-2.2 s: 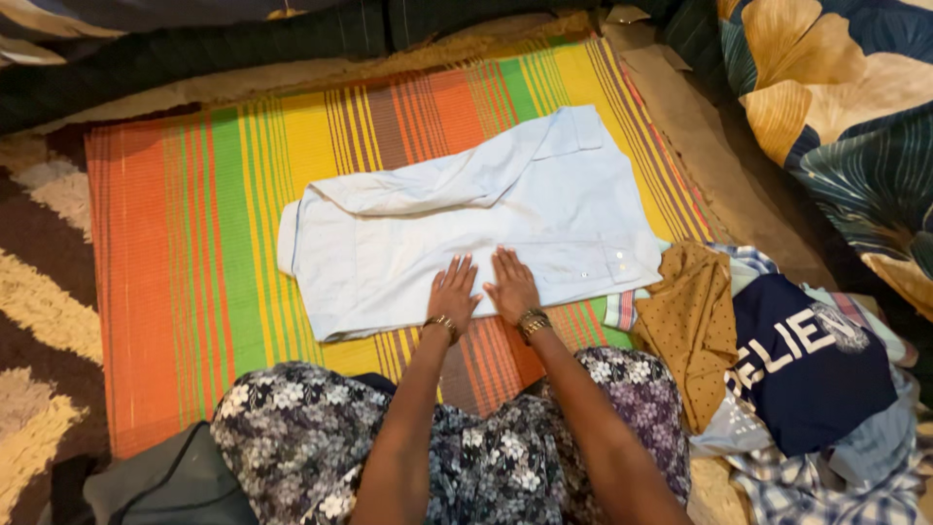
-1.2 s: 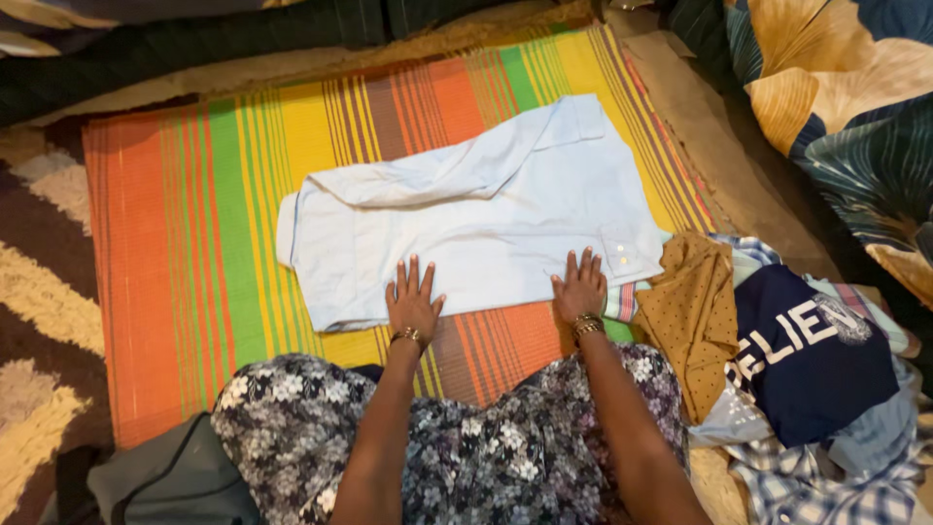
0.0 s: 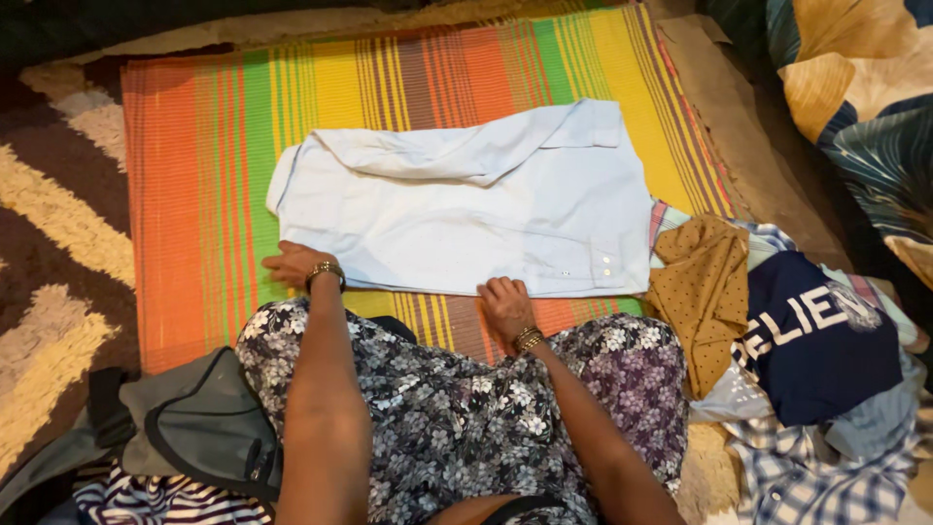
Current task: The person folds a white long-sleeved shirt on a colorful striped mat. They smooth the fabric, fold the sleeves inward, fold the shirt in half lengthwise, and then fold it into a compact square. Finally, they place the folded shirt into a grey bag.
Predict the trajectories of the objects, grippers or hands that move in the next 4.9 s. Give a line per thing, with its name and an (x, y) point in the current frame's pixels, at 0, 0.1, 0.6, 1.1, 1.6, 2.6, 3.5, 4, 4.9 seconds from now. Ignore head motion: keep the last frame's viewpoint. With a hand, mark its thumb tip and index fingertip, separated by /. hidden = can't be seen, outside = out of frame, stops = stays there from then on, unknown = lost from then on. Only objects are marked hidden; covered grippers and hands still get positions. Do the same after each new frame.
left hand: (300, 254)/(278, 249) (309, 244)/(287, 238) (458, 265)/(453, 227) (467, 268)/(461, 226) (478, 284)/(468, 237) (447, 265)/(438, 232) (409, 245)/(393, 221) (404, 263)/(347, 258) (358, 234)/(306, 244)
right hand: (481, 300)/(482, 288) (495, 290)/(496, 274) (542, 256)/(566, 234) (536, 257)/(558, 234) (456, 255)/(466, 221) (544, 263)/(566, 238) (517, 276)/(527, 249) (530, 284)/(547, 258) (539, 279)/(554, 255)

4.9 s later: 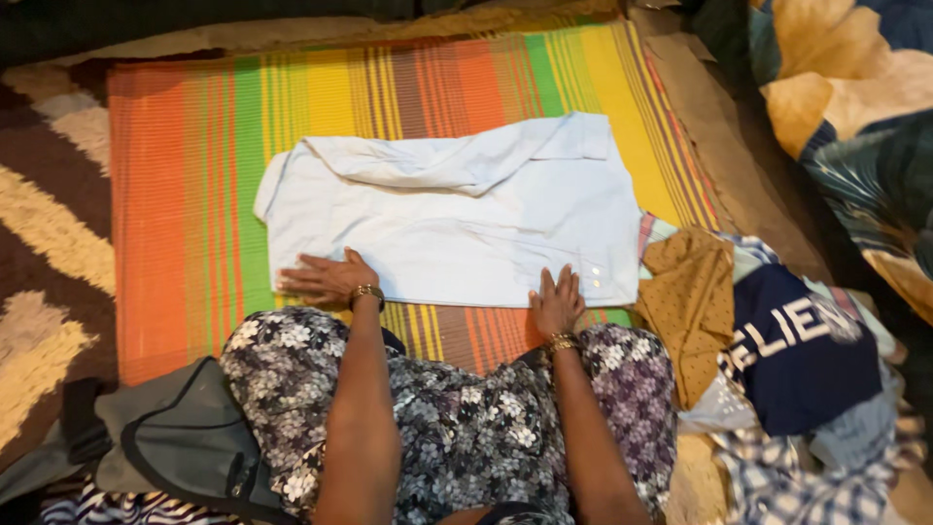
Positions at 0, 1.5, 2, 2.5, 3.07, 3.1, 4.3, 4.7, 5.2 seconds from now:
left hand: (349, 243)/(296, 252) (479, 304)/(482, 271) (478, 304)/(483, 271) (474, 304)/(475, 266) (407, 303)/(415, 265) (401, 304)/(414, 267) (447, 229)/(444, 211) (411, 204)/(410, 200) (392, 192)/(412, 192)
right hand: (532, 291)/(547, 267) (604, 286)/(617, 288) (623, 284)/(623, 286) (618, 292)/(639, 290) (620, 291)/(627, 279) (621, 291)/(627, 280) (508, 259)/(508, 246) (541, 167)/(548, 158) (508, 210)/(512, 213)

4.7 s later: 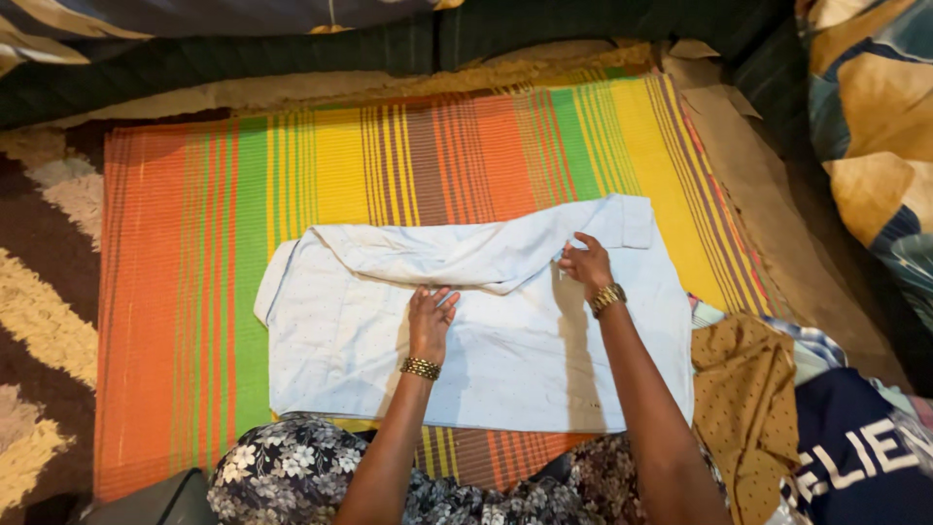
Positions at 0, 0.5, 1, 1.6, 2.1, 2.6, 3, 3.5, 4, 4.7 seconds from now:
left hand: (428, 294)/(426, 285) (407, 284)/(429, 280) (420, 282)/(419, 286) (422, 277)/(415, 274) (406, 293)/(403, 290) (397, 300)/(403, 302) (365, 265)/(335, 265) (310, 238)/(309, 253) (333, 227)/(325, 225) (337, 230)/(338, 227)
right hand: (567, 247)/(574, 236) (536, 312)/(540, 314) (545, 317)/(542, 311) (571, 240)/(578, 209) (648, 262)/(642, 251) (598, 266)/(613, 237) (562, 269)/(575, 243) stops

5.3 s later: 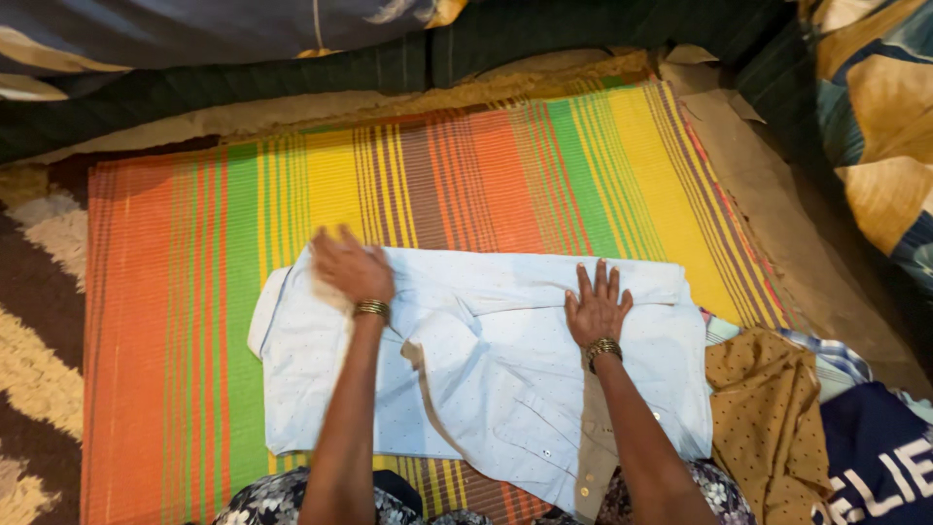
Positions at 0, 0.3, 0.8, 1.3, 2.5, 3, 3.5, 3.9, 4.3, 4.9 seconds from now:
left hand: (376, 243)/(338, 224) (421, 256)/(357, 243) (414, 256)/(357, 240) (414, 254)/(355, 236) (542, 292)/(545, 277) (535, 310)/(537, 302) (542, 313)/(526, 291) (396, 267)/(350, 244) (389, 266)/(342, 245) (327, 378)/(323, 380)
right hand: (568, 293)/(582, 265) (583, 288)/(599, 261) (669, 290)/(664, 273) (702, 281)/(694, 278) (594, 290)/(610, 255) (622, 290)/(643, 261) (573, 286)/(590, 254) (576, 280)/(597, 250) (575, 284)/(596, 253) (571, 333)/(582, 311)

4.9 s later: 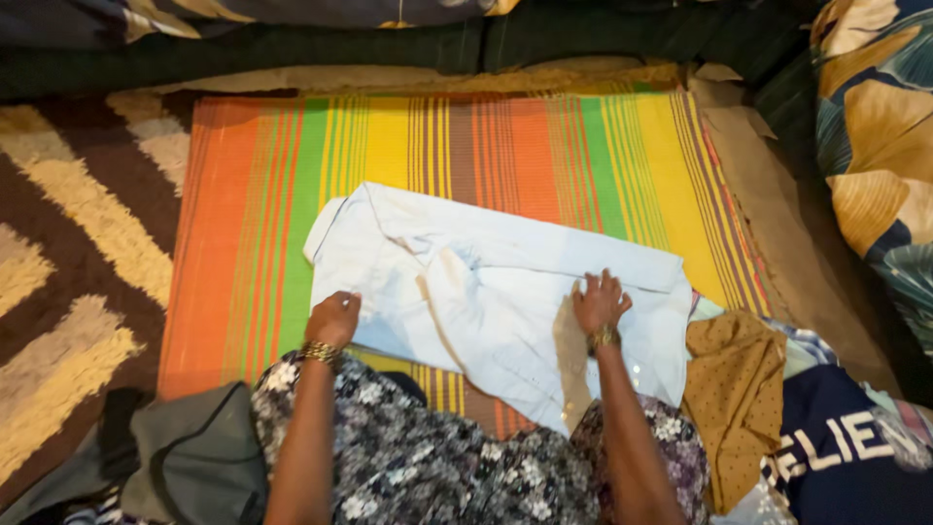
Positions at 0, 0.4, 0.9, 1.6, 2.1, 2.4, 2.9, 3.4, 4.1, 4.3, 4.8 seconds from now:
white long-sleeved shirt: (496, 299) (485, 308) (472, 306) (479, 323) (476, 317) (477, 321) (485, 318) (481, 321) (485, 319) (486, 318) (488, 309)
left hand: (360, 296)/(355, 301) (371, 311)/(367, 312) (417, 347)/(424, 341) (511, 459)/(492, 414) (525, 490)/(517, 449) (519, 493)/(526, 475) (428, 346)/(423, 317) (390, 298)/(396, 283) (386, 291)/(394, 281) (391, 291)/(391, 287) (433, 265)/(426, 240)
right hand: (575, 294)/(587, 276) (569, 398)/(577, 378) (545, 405)/(567, 399) (492, 483)/(486, 467) (512, 480)/(505, 456) (541, 484)/(523, 470) (536, 522)/outside (585, 516)/(564, 515) (657, 477)/(651, 468) (665, 474)/(659, 467) (652, 461)/(648, 450)

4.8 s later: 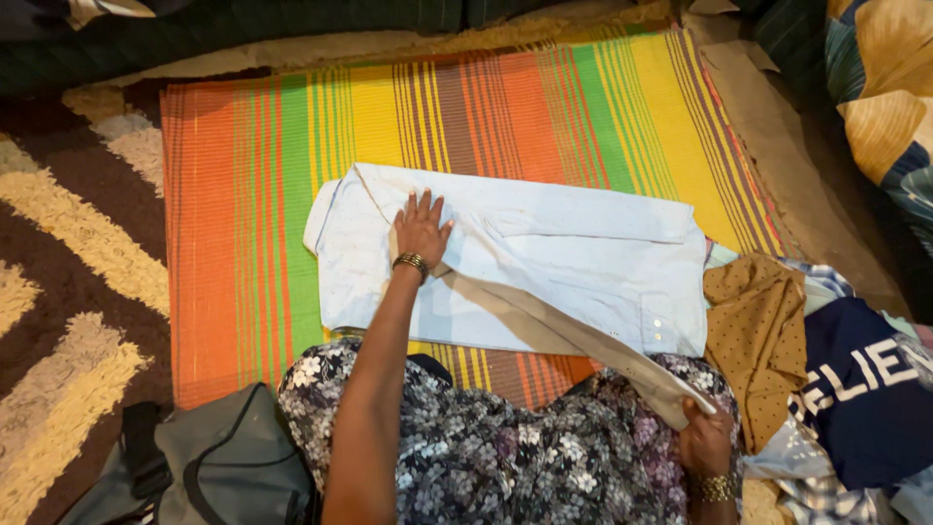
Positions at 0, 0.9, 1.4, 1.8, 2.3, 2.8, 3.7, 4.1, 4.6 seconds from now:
white long-sleeved shirt: (510, 262) (507, 254) (509, 247) (512, 253) (522, 249) (523, 250) (524, 248) (523, 247) (531, 238)
left hand: (449, 223)/(439, 198) (399, 183)/(395, 164) (468, 201)/(460, 166) (516, 213)/(508, 184) (545, 243)/(541, 231) (559, 246)/(535, 200) (435, 192)/(448, 147) (390, 180)/(395, 176) (387, 194)/(397, 188)
right hand: (686, 395)/(680, 385) (694, 383)/(684, 367) (732, 229)/(736, 231) (703, 228)/(716, 220) (727, 222)/(738, 206) (742, 236)/(758, 218) (768, 272)/(767, 276) (761, 285)/(740, 304) (751, 339)/(725, 344)

